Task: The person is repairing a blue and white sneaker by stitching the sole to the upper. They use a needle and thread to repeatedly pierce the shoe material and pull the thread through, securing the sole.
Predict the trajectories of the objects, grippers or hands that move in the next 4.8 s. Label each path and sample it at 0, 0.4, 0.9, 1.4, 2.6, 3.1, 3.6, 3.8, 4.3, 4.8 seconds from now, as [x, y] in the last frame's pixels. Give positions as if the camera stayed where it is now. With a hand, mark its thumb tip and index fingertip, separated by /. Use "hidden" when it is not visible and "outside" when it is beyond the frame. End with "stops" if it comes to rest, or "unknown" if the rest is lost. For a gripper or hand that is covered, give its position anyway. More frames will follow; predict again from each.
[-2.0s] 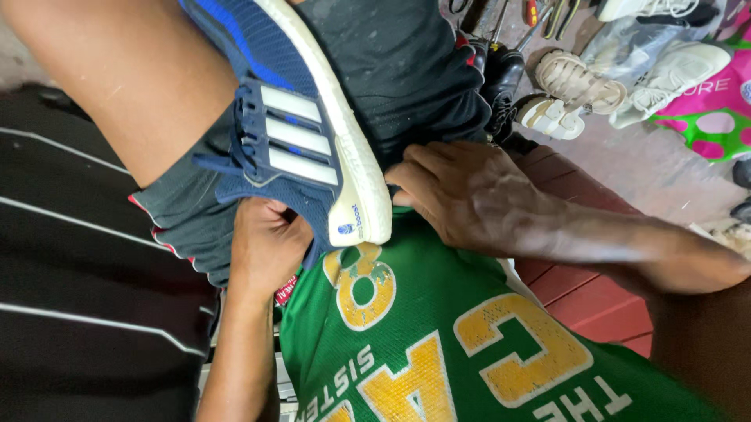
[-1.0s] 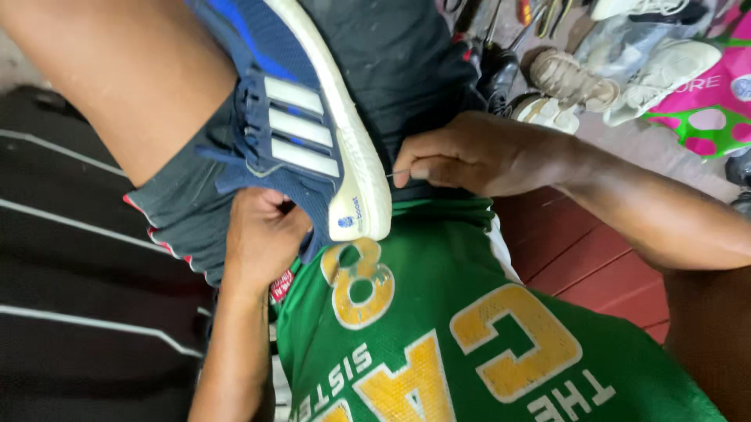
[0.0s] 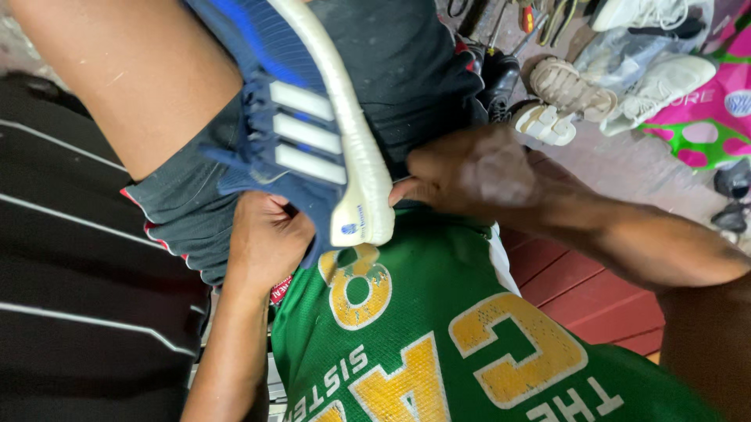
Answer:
blue and white sneaker: [305, 125] [295, 127] [285, 119] [280, 113] [274, 123] [276, 125] [287, 129] [297, 115] [305, 115] [289, 126]
stitching awl with wooden handle: [459, 132] [484, 112] [441, 174] [398, 234] [363, 203] [405, 189] [447, 175] [422, 187] [420, 173] [404, 189]
thin black thread: hidden hidden hidden hidden hidden hidden [434, 156] [418, 174] [426, 144] [413, 160]
left hand: [328, 203]/[336, 188] [304, 204]/[303, 203] [380, 225]/[368, 201] [377, 185]/[378, 177] [396, 241]/[385, 130] [407, 232]/[371, 101] [241, 244]/[248, 235] [293, 220]/[280, 196] [250, 221]/[270, 231] [201, 246]/[180, 289]
right hand: [394, 205]/[445, 184] [440, 162]/[482, 155] [420, 185]/[476, 173] [405, 261]/[431, 221] [377, 216]/[383, 213] [461, 181]/[452, 162] [432, 200]/[414, 149] [395, 226]/[385, 152] [381, 211]/[383, 131] [367, 226]/[361, 145]

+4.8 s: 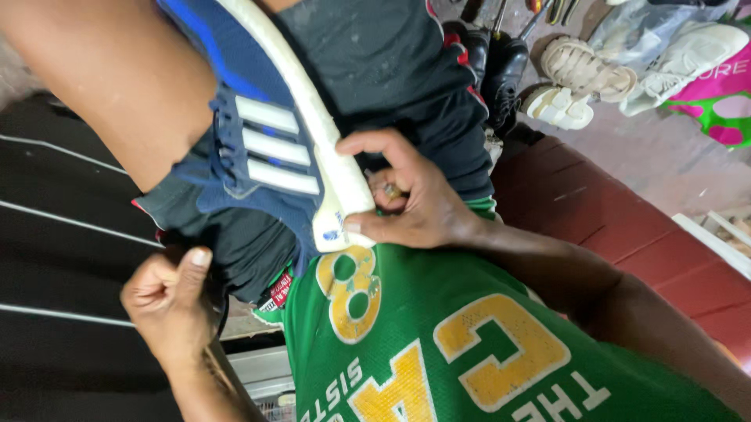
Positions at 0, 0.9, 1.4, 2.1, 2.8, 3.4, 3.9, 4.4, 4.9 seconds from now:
blue and white sneaker: [272, 135] [268, 136] [273, 136] [272, 133] [276, 135] [269, 141] [258, 150] [253, 142] [257, 138]
stitching awl with wooden handle: [391, 190] [397, 196] [429, 161] [479, 128] [412, 117] hidden hidden [351, 227] [345, 225]
thin black thread: [398, 162] [377, 190] [340, 235] stops
left hand: [202, 253]/[185, 294] [305, 217]/[307, 217] [289, 226]/[276, 241] [313, 219]/[311, 199] [274, 230]/[291, 245] [293, 249]/[293, 212] [293, 261]/[290, 215] [304, 259]/[296, 219] [312, 250]/[303, 215]
right hand: [357, 228]/[346, 149] [365, 232]/[354, 137] [391, 212]/[388, 127] [465, 138]/[453, 156] [390, 145]/[407, 166] [433, 147]/[401, 141] [414, 195]/[382, 192] [396, 219]/[365, 219] [390, 230]/[348, 218]

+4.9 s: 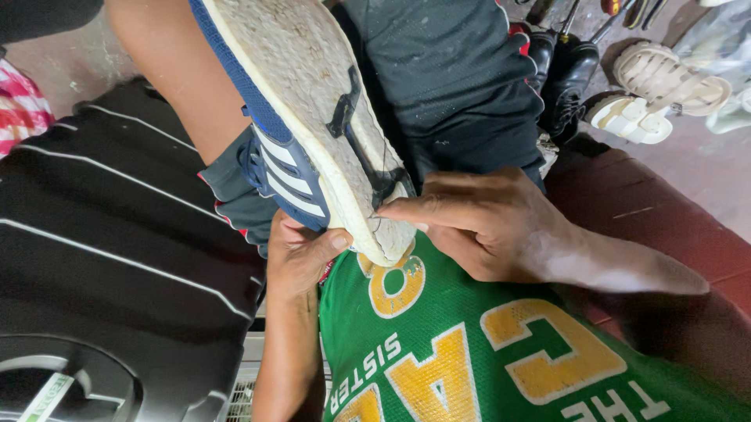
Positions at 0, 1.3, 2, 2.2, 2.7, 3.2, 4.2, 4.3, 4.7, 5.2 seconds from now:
blue and white sneaker: [307, 127] [326, 121] [329, 123] [330, 126] [330, 146] [341, 140] [349, 122] [347, 119] [339, 125] [341, 124]
stitching awl with wooden handle: [381, 215] [409, 183] [386, 174] hidden hidden hidden hidden hidden [426, 178] [418, 171]
left hand: [349, 236]/[343, 203] [398, 227]/[386, 193] [392, 211]/[386, 188] [393, 210]/[382, 182] [408, 236]/[380, 196] [404, 226]/[380, 189] [407, 198]/[381, 171] [401, 199]/[385, 175] [386, 204]/[374, 171] [388, 200]/[378, 175]
right hand: [426, 223]/[386, 207] [445, 184]/[421, 176] [403, 179]/[413, 176] [401, 184]/[404, 177] [440, 192]/[429, 189] [429, 209]/[421, 186] [427, 175]/[457, 168] [427, 179]/[451, 163] [435, 175]/[434, 177] [428, 194]/[423, 174]

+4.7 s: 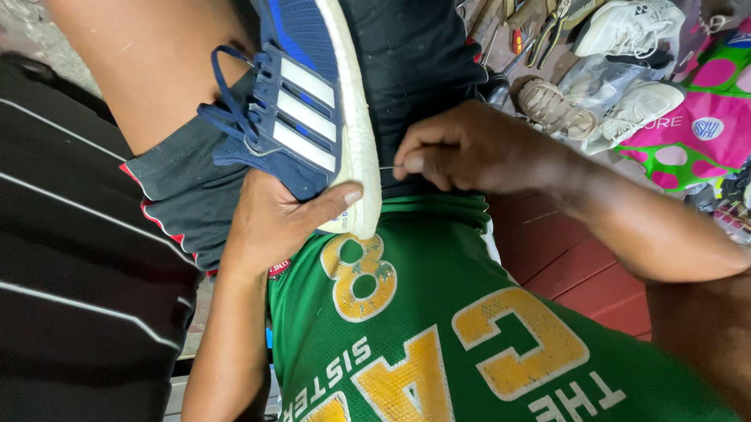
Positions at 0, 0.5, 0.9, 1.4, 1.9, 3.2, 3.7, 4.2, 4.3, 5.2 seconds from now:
blue and white sneaker: [307, 108] [310, 107] [305, 108] [280, 108] [309, 101] [313, 89] [313, 89] [286, 97] [295, 92] [295, 137]
stitching awl with wooden handle: [393, 168] [390, 158] [422, 131] [457, 101] [440, 140] [384, 193] [377, 173] [558, 65] [578, 53] [337, 224]
left hand: [356, 192]/[342, 160] [358, 188]/[346, 164] [359, 188]/[345, 154] [333, 194]/[313, 141] [275, 213]/[217, 189] [374, 176]/[373, 172] [380, 169]/[361, 169] [257, 180]/[261, 190] [286, 181]/[274, 194] [270, 254]/[271, 169]
right hand: [404, 164]/[399, 168] [400, 181]/[394, 161] [384, 176]/[405, 159] [457, 139]/[474, 144] [449, 151]/[418, 165] [392, 204]/[379, 202] [383, 193]/[378, 185] [597, 36]/[559, 46] [629, 24]/[592, 44] [385, 229]/[353, 212]

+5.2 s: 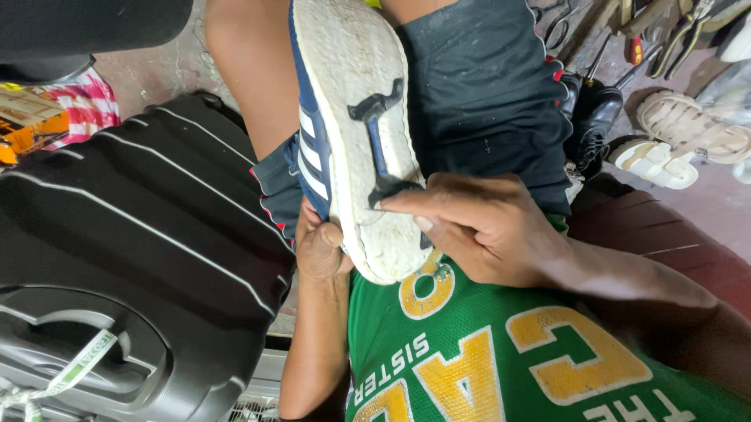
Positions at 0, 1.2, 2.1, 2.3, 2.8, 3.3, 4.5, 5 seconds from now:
blue and white sneaker: [358, 141] [351, 122] [352, 139] [354, 137] [369, 132] [366, 131] [421, 87] [385, 85]
stitching awl with wooden handle: [378, 210] [422, 176] [388, 201] [415, 179] [434, 184] hidden hidden hidden
left hand: [328, 234]/[341, 169] [405, 205]/[394, 180] [349, 230]/[338, 171] [379, 223]/[369, 192] [401, 219]/[398, 199] [401, 219]/[398, 200] [325, 233]/[311, 241] [344, 260]/[330, 245]
right hand: [422, 220]/[391, 200] [460, 187]/[431, 168] [422, 226]/[412, 205] [458, 191]/[433, 177] [463, 193]/[449, 185] [426, 188]/[433, 186] [519, 155]/[504, 105] [487, 153]/[482, 148]

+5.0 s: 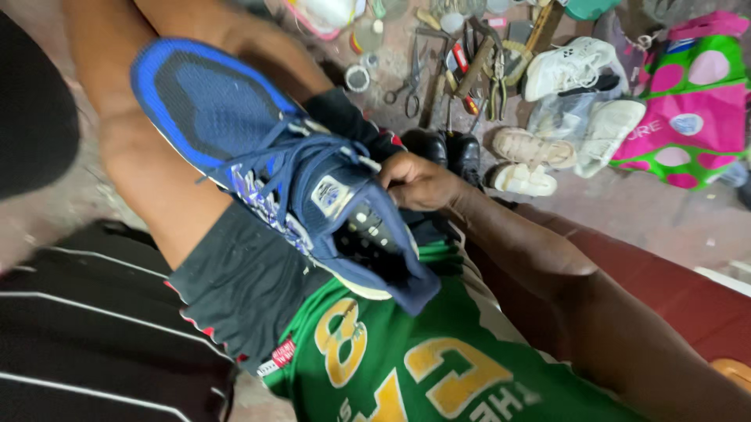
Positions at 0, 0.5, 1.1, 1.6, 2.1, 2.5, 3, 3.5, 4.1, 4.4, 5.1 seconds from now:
blue and white sneaker: [287, 170] [282, 194] [278, 211] [313, 161] [298, 165] [287, 196] [324, 173] [291, 187] [295, 188] [296, 190] [289, 194]
left hand: [264, 312]/[250, 304] [292, 310]/[265, 283] [297, 270]/[288, 265] [251, 297]/[249, 302] [278, 256]/[266, 243] [306, 267]/[303, 256] [296, 231]/[314, 243] [304, 245]/[305, 268] [306, 247]/[307, 261] [311, 243]/[314, 254] [307, 242]/[310, 241]
right hand: [387, 201]/[381, 198] [374, 204]/[366, 212] [361, 193]/[353, 201] [381, 156]/[369, 159] [373, 141]/[367, 142] [368, 188]/[364, 192] [393, 198]/[389, 197] [354, 209]/[352, 208] [363, 207]/[365, 204] [357, 225]/[357, 207] [388, 205]/[430, 191]

